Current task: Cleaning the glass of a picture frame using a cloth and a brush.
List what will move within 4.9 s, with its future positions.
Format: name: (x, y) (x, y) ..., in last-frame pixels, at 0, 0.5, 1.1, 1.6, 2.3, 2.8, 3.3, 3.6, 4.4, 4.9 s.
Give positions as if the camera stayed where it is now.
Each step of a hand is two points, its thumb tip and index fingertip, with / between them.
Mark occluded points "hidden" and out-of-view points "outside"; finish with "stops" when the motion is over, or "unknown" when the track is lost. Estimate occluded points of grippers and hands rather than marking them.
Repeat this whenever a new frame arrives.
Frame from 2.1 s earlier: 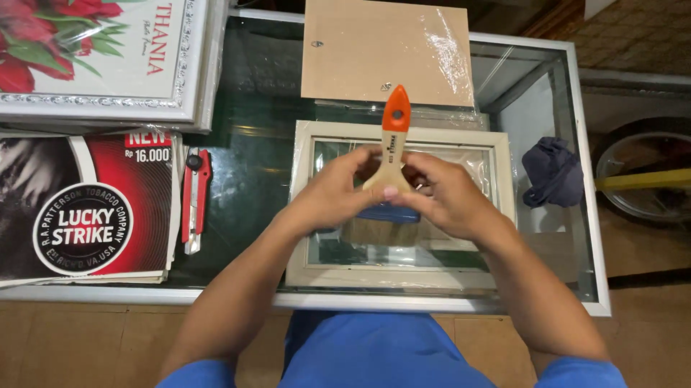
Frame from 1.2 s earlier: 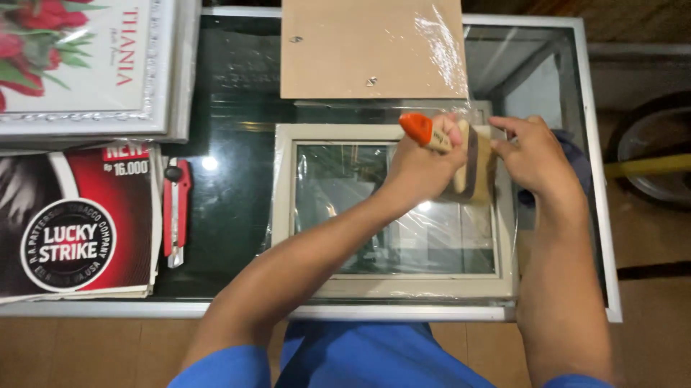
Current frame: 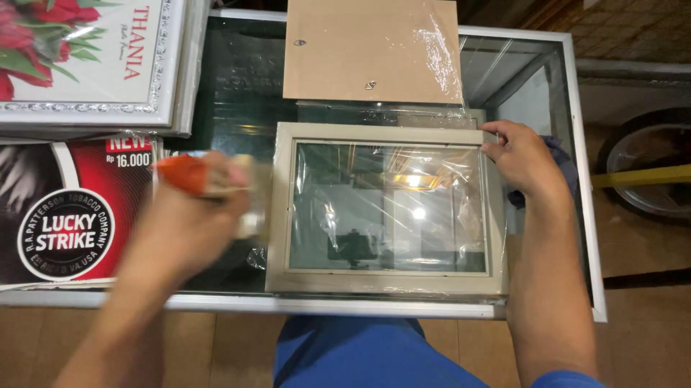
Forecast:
wooden paintbrush with orange handle tip: (221, 189) (446, 229) (390, 222) (454, 177) (389, 221) (356, 224) (319, 225) (322, 86) (430, 228) (449, 228)
left hand: (239, 198)/(242, 194) (461, 240)/(464, 231) (406, 248)/(404, 217) (452, 197)/(451, 185) (388, 238)/(386, 229) (350, 238)/(371, 234) (312, 242)/(334, 236) (324, 101)/(332, 87) (433, 256)/(423, 237) (448, 244)/(422, 236)

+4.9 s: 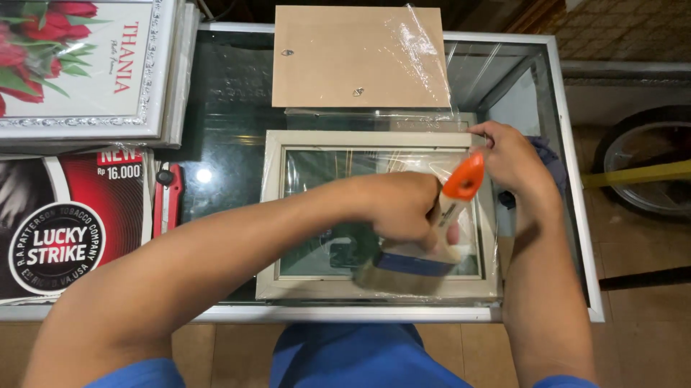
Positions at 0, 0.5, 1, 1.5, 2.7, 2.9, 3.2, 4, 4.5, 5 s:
wooden paintbrush with orange handle tip: (434, 232) (448, 235) (469, 210) (494, 173) (213, 125) (307, 144) (446, 189) (417, 219) (112, 251) (402, 262)
left hand: (433, 247)/(407, 240) (456, 261)/(437, 248) (472, 239)/(461, 222) (488, 180)/(483, 175) (224, 121)/(230, 109) (319, 141)/(304, 111) (460, 194)/(462, 180) (433, 224)/(433, 208) (132, 250)/(128, 239) (412, 270)/(411, 257)
right hand: (471, 155)/(471, 138) (470, 158)/(468, 141) (467, 162)/(464, 134) (493, 134)/(485, 142) (475, 147)/(474, 134) (476, 147)/(476, 134) (477, 148)/(477, 136) (468, 148)/(469, 137) (472, 152)/(470, 141) (475, 153)/(474, 142)

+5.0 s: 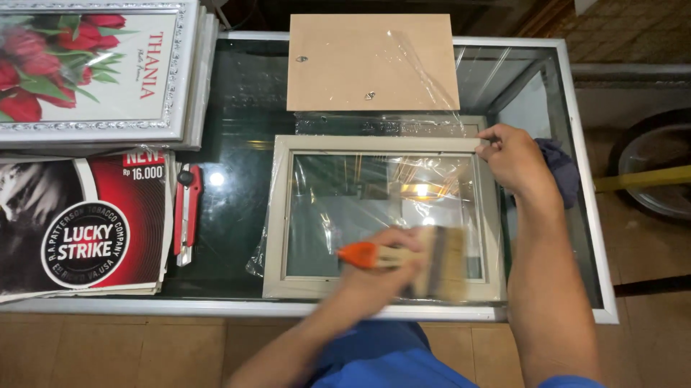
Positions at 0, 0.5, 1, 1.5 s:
wooden paintbrush with orange handle tip: (408, 259) (251, 268) (380, 126) (512, 72)
left hand: (418, 267)/(417, 254) (255, 280)/(273, 270) (384, 136)/(395, 114) (51, 161)/(52, 147)
right hand: (481, 153)/(480, 143) (481, 153)/(480, 144) (396, 189)/(442, 91) (486, 84)/(536, 71)

